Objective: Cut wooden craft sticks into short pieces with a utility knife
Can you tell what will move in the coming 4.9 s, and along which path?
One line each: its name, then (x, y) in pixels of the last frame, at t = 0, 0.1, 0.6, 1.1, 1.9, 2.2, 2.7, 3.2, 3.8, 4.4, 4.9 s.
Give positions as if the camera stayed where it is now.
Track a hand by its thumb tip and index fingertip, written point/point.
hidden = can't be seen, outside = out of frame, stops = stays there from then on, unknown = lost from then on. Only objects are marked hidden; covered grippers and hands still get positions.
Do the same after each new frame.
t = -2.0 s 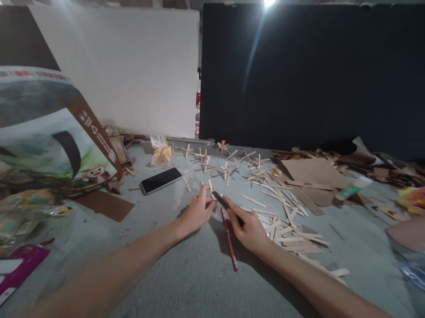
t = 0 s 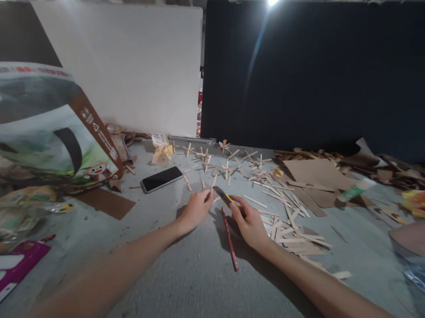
yellow and black utility knife: (230, 201) (230, 201) (229, 197) (232, 203) (237, 214) (232, 216) (235, 217) (234, 219) (232, 219) stops
wooden craft stick: (213, 186) (213, 186) (211, 182) (203, 181) (214, 199) stops
wooden craft stick: (216, 200) (216, 200) (216, 200) (216, 200) (213, 219) stops
left hand: (214, 193)/(212, 204) (214, 192)/(211, 204) (212, 192)/(210, 203) (208, 188)/(208, 198) (208, 215)/(211, 214) (209, 216)/(209, 220) (208, 216)/(212, 215) (209, 225)/(218, 225) (214, 234)/(220, 215) stops

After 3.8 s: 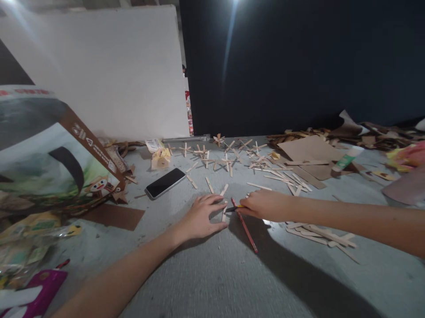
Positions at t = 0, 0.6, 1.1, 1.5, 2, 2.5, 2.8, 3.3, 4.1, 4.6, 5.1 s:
yellow and black utility knife: (242, 208) (241, 208) (240, 207) (230, 205) (230, 204) (225, 203) (222, 202) (233, 195) (231, 198) (225, 203) (222, 206)
left hand: (228, 226)/(230, 206) (228, 226)/(230, 207) (228, 226)/(230, 207) (229, 226)/(227, 201) (228, 225)/(228, 201) (226, 209)/(226, 210) (230, 206)/(227, 209) (229, 203)/(226, 207) (227, 204)/(223, 209) (228, 204)/(223, 209) (225, 210)/(224, 208)
right hand: (239, 209)/(249, 213) (238, 210)/(249, 214) (238, 209)/(247, 211) (231, 209)/(237, 205) (230, 209)/(234, 206) unknown

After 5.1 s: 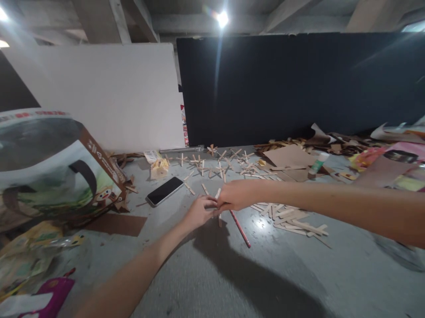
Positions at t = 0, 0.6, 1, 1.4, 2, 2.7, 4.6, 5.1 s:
left hand: (222, 213)/(220, 211) (224, 227)/(221, 211) (225, 228)/(223, 207) (225, 228)/(223, 207) (225, 228)/(222, 208) (225, 227)/(223, 206) (223, 225)/(219, 211) (223, 224)/(220, 209)
right hand: (220, 212)/(224, 212) (222, 210)/(222, 211) (219, 202)/(225, 209) (226, 207)/(225, 211) (226, 202)/(229, 210) (223, 207)/(225, 207) unknown

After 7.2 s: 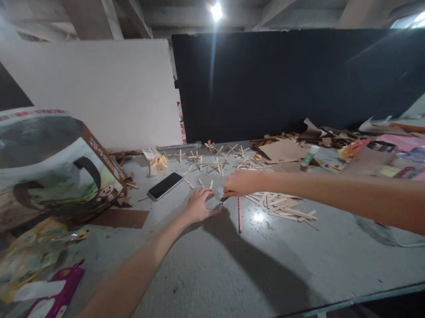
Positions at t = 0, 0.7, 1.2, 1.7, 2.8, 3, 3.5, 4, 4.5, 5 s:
yellow and black utility knife: (225, 197) (228, 199) (230, 197) (231, 197) (243, 190) (240, 197) (242, 201) (240, 200) (239, 204) (241, 206)
wooden craft stick: (220, 204) (220, 207) (220, 207) (220, 208) (226, 194) (224, 188) stops
left hand: (222, 213)/(216, 196) (221, 214)/(216, 197) (221, 215)/(216, 198) (221, 215)/(218, 198) (228, 199)/(229, 202) (231, 193)/(228, 195) (231, 193)/(225, 196) (231, 193)/(225, 199) (229, 197)/(226, 201) (229, 196)/(224, 202)
right hand: (225, 195)/(230, 194) (228, 196)/(233, 198) (228, 195)/(233, 198) (228, 193)/(232, 199) (240, 193)/(236, 195) (237, 199)/(230, 193) (239, 202)/(230, 195) (239, 203)/(230, 193) (238, 206)/(228, 196) (236, 203)/(226, 198)

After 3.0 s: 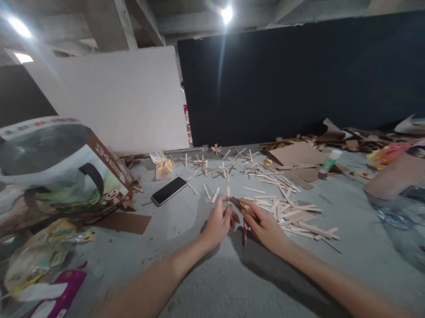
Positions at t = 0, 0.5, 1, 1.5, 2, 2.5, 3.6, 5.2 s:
yellow and black utility knife: (245, 208) (247, 212) (245, 211) (245, 215) (246, 217) (247, 220) (244, 212) (252, 211)
wooden craft stick: (228, 197) (227, 198) (229, 198) (229, 199) (229, 200) (228, 200) (228, 199) (239, 217)
right hand: (242, 210)/(235, 203) (244, 214)/(235, 204) (244, 215)/(235, 202) (243, 217)/(232, 206) (240, 214)/(231, 207) (239, 212)/(232, 214) (239, 213)/(232, 206) (241, 211)/(246, 216)

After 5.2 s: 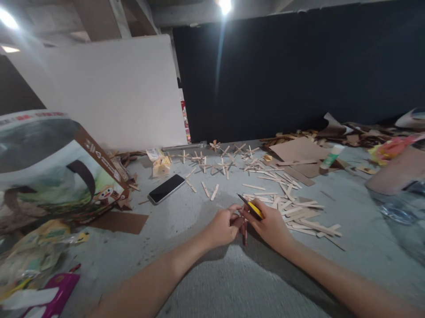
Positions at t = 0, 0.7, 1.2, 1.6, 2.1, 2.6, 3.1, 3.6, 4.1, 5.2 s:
yellow and black utility knife: (252, 208) (252, 208) (253, 206) (254, 206) (253, 208) (246, 205) (245, 207) (245, 207) (247, 209) (243, 211)
wooden craft stick: (239, 215) (239, 215) (240, 215) (240, 215) (240, 214) (220, 191) (226, 194) (227, 193) (228, 191) (227, 195)
right hand: (241, 209)/(246, 213) (242, 209)/(243, 210) (242, 205)/(247, 212) (243, 207)/(246, 212) (243, 208)/(243, 212) (244, 207)/(243, 208) (244, 209)/(238, 207) (244, 210)/(237, 207) (244, 212)/(235, 200) (240, 210)/(232, 203)

